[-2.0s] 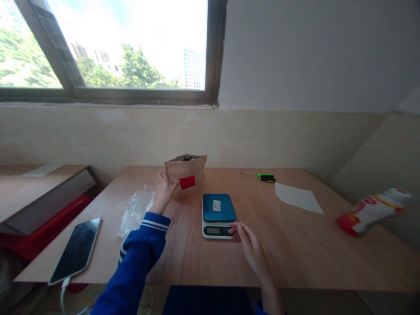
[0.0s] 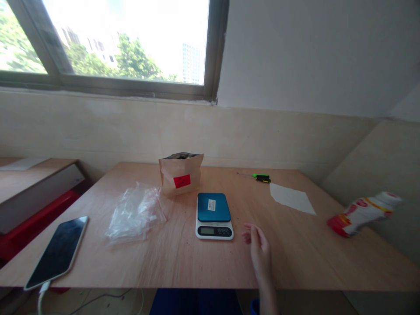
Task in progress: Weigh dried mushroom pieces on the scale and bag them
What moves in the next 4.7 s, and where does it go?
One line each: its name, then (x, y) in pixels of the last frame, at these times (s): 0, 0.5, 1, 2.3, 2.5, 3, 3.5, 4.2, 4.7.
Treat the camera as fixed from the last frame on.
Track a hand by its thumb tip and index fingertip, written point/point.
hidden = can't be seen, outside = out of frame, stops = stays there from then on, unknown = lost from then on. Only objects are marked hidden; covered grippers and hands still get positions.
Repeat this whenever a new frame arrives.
brown paper pouch with red label: (181, 174) (181, 174) (183, 174) (186, 191) (187, 192) (188, 192) (187, 190) stops
dried mushroom piece: hidden hidden hidden hidden hidden (202, 203) (216, 204) hidden hidden
right hand: (253, 226)/(245, 226) (256, 226)/(247, 227) (254, 226)/(244, 226) (198, 197)/(199, 194) (199, 197)/(200, 195) (206, 200)/(206, 199) (223, 199)/(222, 204) (197, 199)/(190, 197) (193, 198)/(191, 198)

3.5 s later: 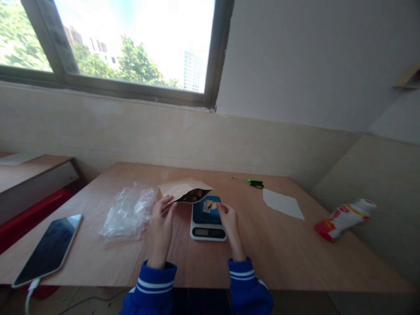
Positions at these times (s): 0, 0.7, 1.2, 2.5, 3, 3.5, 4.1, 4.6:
brown paper pouch with red label: (184, 191) (184, 190) (182, 190) hidden (181, 177) (182, 176) (179, 172) (179, 174)
right hand: (219, 201)/(217, 206) (194, 200)/(187, 198) (190, 199)/(188, 199) (231, 230)/(225, 230) (223, 238)/(214, 235) (224, 238)/(214, 234) (228, 247)/(220, 243) (205, 214)/(201, 206)

